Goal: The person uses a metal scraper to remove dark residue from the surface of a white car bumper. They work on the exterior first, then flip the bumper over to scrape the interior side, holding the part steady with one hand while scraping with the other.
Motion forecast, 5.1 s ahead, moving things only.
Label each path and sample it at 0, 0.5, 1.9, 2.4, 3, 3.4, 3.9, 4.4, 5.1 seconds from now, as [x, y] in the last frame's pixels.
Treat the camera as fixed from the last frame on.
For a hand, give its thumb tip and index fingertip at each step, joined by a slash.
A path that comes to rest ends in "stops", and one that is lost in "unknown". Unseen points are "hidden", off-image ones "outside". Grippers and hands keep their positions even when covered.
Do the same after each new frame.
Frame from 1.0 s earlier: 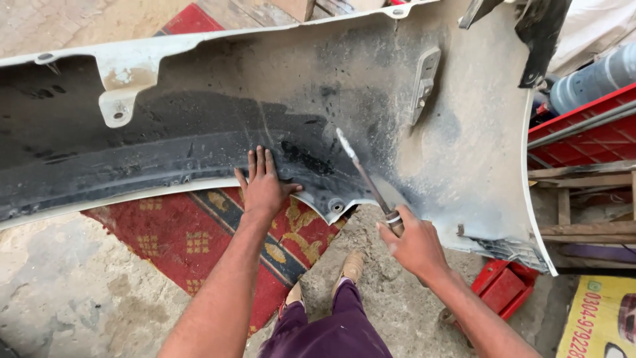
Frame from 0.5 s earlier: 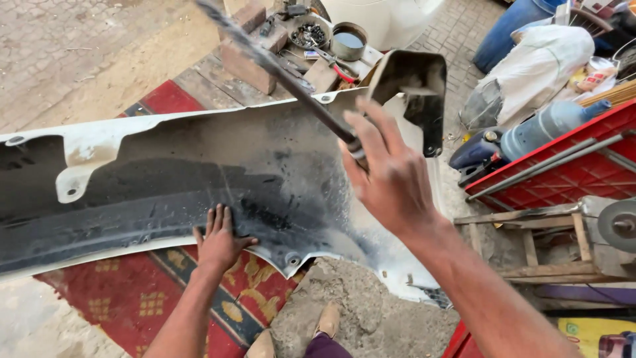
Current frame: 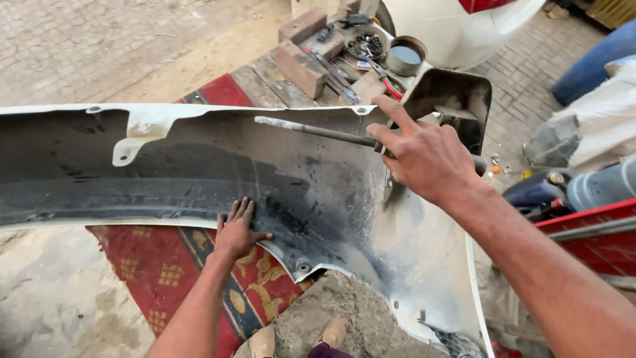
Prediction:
white car bumper: [268, 171] [251, 176] [251, 230] [269, 219] [306, 185] [307, 190] [298, 173] [306, 161] [384, 167]
metal scraper rod with wooden handle: [363, 140] [364, 123] [395, 202] [402, 175] [434, 120] [435, 133] [370, 61] [345, 76] [378, 78]
left hand: [272, 234]/[251, 201] [294, 239]/[281, 248] [242, 309]/[211, 297] [261, 300]/[234, 291] [324, 252]/[293, 248] [312, 255]/[278, 253] [317, 258]/[279, 258] [327, 251]/[292, 262] [440, 263]/[392, 269]
right hand: [382, 158]/[373, 127] [383, 140]/[375, 120] [400, 219]/[392, 201] [411, 191]/[400, 180] [444, 134]/[431, 131] [446, 143]/[430, 131] [373, 78]/[372, 79] [350, 92]/[354, 85] [361, 111]/[357, 110]

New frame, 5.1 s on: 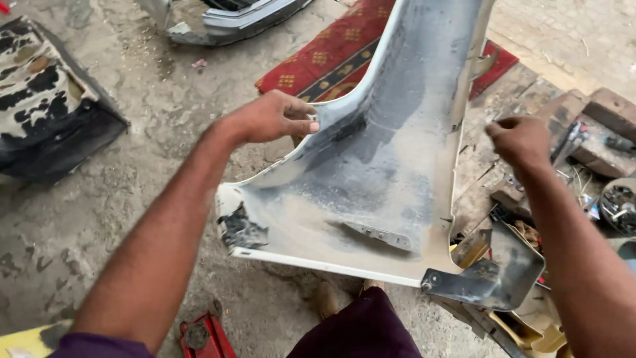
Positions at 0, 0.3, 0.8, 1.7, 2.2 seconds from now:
white car bumper: [409, 117] [411, 110] [400, 115] [402, 110] [396, 107]
left hand: [317, 129]/[316, 115] [246, 119]/[250, 122] [239, 162]/[233, 154] [206, 183]/[201, 167] [199, 144]/[196, 127]
right hand: [485, 129]/[487, 131] [339, 148]/[344, 148] [244, 197]/[232, 185] [431, 154]/[445, 156] [426, 173]/[432, 181]

